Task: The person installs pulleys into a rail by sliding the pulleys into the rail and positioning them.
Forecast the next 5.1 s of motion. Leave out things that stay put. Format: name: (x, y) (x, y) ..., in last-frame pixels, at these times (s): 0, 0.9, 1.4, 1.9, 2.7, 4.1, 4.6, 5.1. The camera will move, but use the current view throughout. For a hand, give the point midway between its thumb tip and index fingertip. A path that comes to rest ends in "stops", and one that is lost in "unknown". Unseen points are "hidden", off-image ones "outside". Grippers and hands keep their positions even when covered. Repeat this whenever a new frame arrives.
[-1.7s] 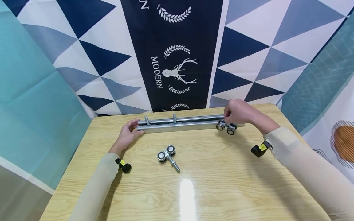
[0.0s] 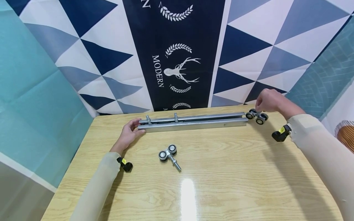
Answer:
metal four-wheel pulley with bolt: (257, 116) (258, 121) (257, 120) (258, 120) hidden (255, 119) (248, 119) (247, 119)

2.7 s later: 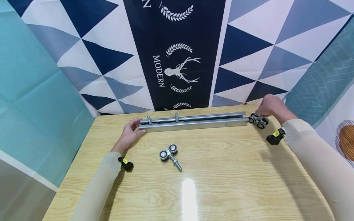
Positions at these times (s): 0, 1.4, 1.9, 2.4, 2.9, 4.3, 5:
metal four-wheel pulley with bolt: hidden (255, 119) (249, 119) (248, 118) (248, 118) (242, 117) (221, 117)

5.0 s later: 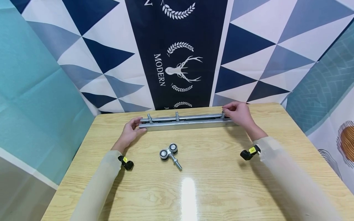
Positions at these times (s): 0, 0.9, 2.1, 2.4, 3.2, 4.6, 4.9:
metal four-wheel pulley with bolt: (222, 117) (205, 117) stops
right hand: (229, 109) (210, 111) (210, 111) (210, 111) (212, 104) (191, 136) (186, 146)

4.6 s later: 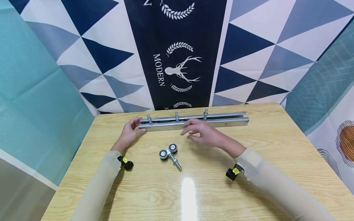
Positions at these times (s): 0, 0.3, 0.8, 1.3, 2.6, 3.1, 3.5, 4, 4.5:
metal four-wheel pulley with bolt: (170, 154) (170, 154) (170, 154) (168, 153) (168, 152) (166, 150) (164, 150) (166, 147) (166, 147)
right hand: (191, 136) (186, 146) (186, 160) (184, 169) (185, 172) (181, 165) (174, 155) (169, 141) (166, 140)

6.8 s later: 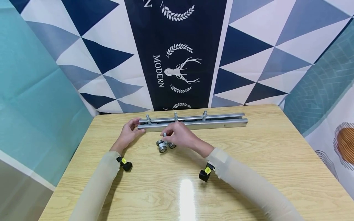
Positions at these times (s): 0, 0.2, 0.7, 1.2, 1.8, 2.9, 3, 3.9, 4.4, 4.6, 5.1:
metal four-wheel pulley with bolt: (165, 144) (168, 143) (177, 141) (190, 138) (206, 134) (231, 123) (235, 121) (253, 115) (255, 114) (256, 113) (256, 116)
right hand: (168, 138) (170, 137) (180, 135) (193, 130) (209, 126) (236, 113) (240, 112) (259, 105) (262, 103) (263, 103) (263, 106)

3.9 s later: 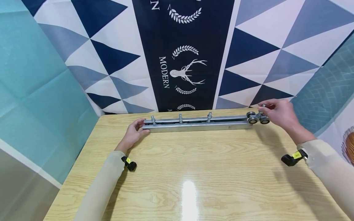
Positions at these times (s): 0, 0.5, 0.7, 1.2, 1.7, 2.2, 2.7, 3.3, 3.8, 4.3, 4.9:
metal four-wheel pulley with bolt: (258, 117) (261, 116) (262, 115) (262, 119) (260, 122) (260, 122) (260, 123) (258, 123) (258, 122) (251, 120) (241, 119)
right hand: (265, 107) (268, 105) (269, 105) (269, 108) (266, 112) (266, 112) (271, 110) (269, 110) (269, 110) (261, 110) (250, 111)

